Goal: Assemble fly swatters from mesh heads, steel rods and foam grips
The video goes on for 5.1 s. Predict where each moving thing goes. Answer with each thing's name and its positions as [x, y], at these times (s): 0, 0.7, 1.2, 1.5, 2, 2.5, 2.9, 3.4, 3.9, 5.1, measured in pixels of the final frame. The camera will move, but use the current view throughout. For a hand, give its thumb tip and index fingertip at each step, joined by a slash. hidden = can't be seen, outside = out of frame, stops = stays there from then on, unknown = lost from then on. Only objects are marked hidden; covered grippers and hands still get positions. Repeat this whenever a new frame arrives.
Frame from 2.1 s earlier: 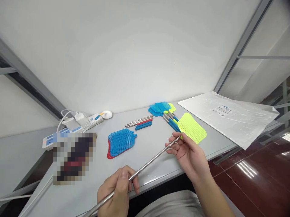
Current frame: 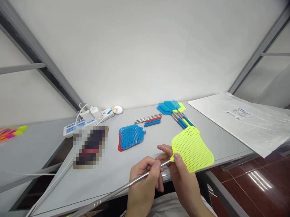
neon yellow fly swatter: [140, 177] [140, 175] [158, 150] [174, 153] [172, 145] [169, 140] [181, 147] [186, 140] [188, 142] [192, 146]
left hand: [160, 161]/[161, 174] [162, 158]/[163, 173] [137, 149]/[143, 151] [144, 150]/[154, 153] [122, 148]/[135, 149] [109, 149]/[120, 152] [115, 149]/[127, 154] [99, 150]/[111, 152] [89, 156]/[101, 161] [101, 161]/[114, 168]
right hand: [175, 153]/[163, 148] [173, 160]/[159, 162] [202, 135]/[191, 140] [175, 151]/[170, 151] [194, 136]/[188, 138] [208, 125]/[202, 127] [188, 140]/[180, 143] [211, 129]/[204, 134] [212, 130]/[205, 135] [181, 148]/[179, 150]

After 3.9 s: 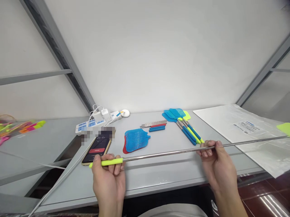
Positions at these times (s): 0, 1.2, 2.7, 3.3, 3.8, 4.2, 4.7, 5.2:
neon yellow fly swatter: [193, 150] [197, 155] [189, 158] [194, 162] [189, 159] [185, 158] [171, 160] [172, 159]
left hand: [100, 154]/[110, 159] [110, 159]/[121, 167] [112, 157]/[123, 164] [131, 158]/[143, 165] [126, 156]/[138, 162] [131, 156]/[142, 159] [130, 156]/[141, 161] [131, 160]/[143, 165]
right hand: [217, 141]/[209, 145] [185, 155]/[183, 157] [192, 157]/[192, 155] [163, 171]/[166, 165] [179, 160]/[175, 161] [171, 171]/[168, 157] [186, 155]/[183, 159] [183, 153]/[181, 163]

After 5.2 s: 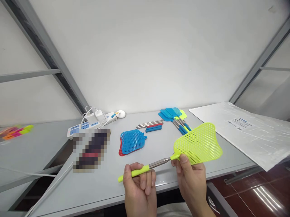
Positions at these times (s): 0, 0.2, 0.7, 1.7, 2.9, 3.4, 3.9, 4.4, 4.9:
neon yellow fly swatter: [169, 159] [175, 146] [191, 113] [174, 115] stops
telescopic steel rod: hidden hidden hidden hidden [145, 128] [152, 124] [168, 119] [175, 117] [171, 122]
blue foam grip: [154, 130] [154, 130] [154, 130] [154, 130] [150, 133] [152, 127] [153, 135] [156, 137] [157, 140]
left hand: [126, 163]/[139, 168] [140, 156]/[151, 153] [138, 152]/[136, 146] [135, 156]/[137, 151] [136, 158]/[139, 155] [157, 125]/[150, 129] [155, 135]/[159, 141] [159, 136]/[161, 143] [162, 138]/[165, 143]
right hand: [179, 154]/[177, 163] [166, 156]/[163, 153] [193, 120]/[190, 121] [154, 121]/[154, 119] [151, 133]/[148, 132] [151, 118]/[153, 123] [168, 108]/[161, 113] [181, 104]/[177, 111] [176, 106]/[175, 115]

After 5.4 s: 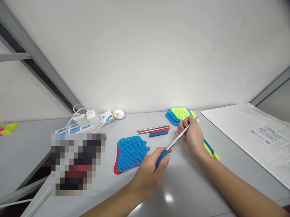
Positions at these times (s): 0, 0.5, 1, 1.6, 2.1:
telescopic steel rod: [179, 136] [173, 143] [161, 144] [158, 149] [149, 127]
blue foam grip: [161, 159] [162, 162] [142, 146] [146, 150] [141, 130]
left hand: [168, 156]/[171, 153] [169, 158]/[173, 157] [130, 128]/[137, 127] [141, 137]/[147, 141] [143, 132]/[141, 132]
right hand: [189, 115]/[187, 126] [172, 127]/[166, 136] [163, 147]/[163, 147] [158, 150]/[157, 152] [161, 139]/[167, 123]

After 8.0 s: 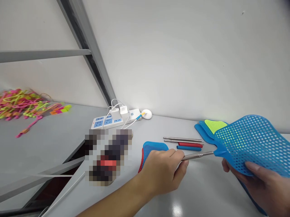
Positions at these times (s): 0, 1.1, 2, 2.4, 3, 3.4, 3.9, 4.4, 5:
telescopic steel rod: [188, 157] [189, 159] [201, 175] [201, 174] [205, 165] [207, 159] [203, 150] [198, 157] [233, 152]
blue foam grip: hidden hidden hidden hidden hidden hidden hidden [137, 156] [128, 146]
blue mesh swatter head: [254, 145] [249, 143] [243, 145] [225, 140] [247, 141] [285, 133] outside outside hidden
left hand: [184, 163]/[180, 165] [185, 166]/[182, 169] [202, 181]/[205, 192] [204, 179]/[205, 193] [204, 169]/[201, 185] [196, 167]/[187, 170] [184, 157]/[175, 160] [186, 158]/[173, 160] [185, 152]/[167, 148]
right hand: [232, 162]/[230, 166] [231, 158]/[229, 164] [221, 153]/[215, 157] [213, 150]/[204, 155] [214, 155]/[204, 155] [247, 141]/[240, 144] [257, 138]/[243, 141] [207, 156]/[195, 157] outside

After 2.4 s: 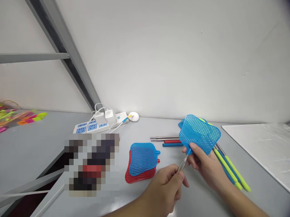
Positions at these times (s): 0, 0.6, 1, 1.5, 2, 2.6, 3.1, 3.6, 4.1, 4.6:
telescopic steel rod: [182, 166] [183, 157] [186, 152] [183, 145] [179, 151] [203, 143] [271, 204] outside outside outside
blue foam grip: hidden hidden hidden hidden [123, 159] [112, 150] [114, 143] outside hidden hidden
blue mesh swatter head: [199, 134] [212, 132] [235, 124] [264, 121] [271, 141] outside hidden hidden hidden hidden
left hand: [184, 170]/[186, 183] [182, 161]/[181, 176] [176, 160]/[171, 165] [167, 153]/[160, 158] [169, 154]/[159, 158] [167, 149]/[152, 147] unknown
right hand: [191, 144]/[184, 150] [190, 147]/[183, 150] [213, 133]/[210, 136] [220, 130]/[212, 133] [184, 149]/[175, 152] outside/[284, 142] outside/[263, 200] outside outside outside

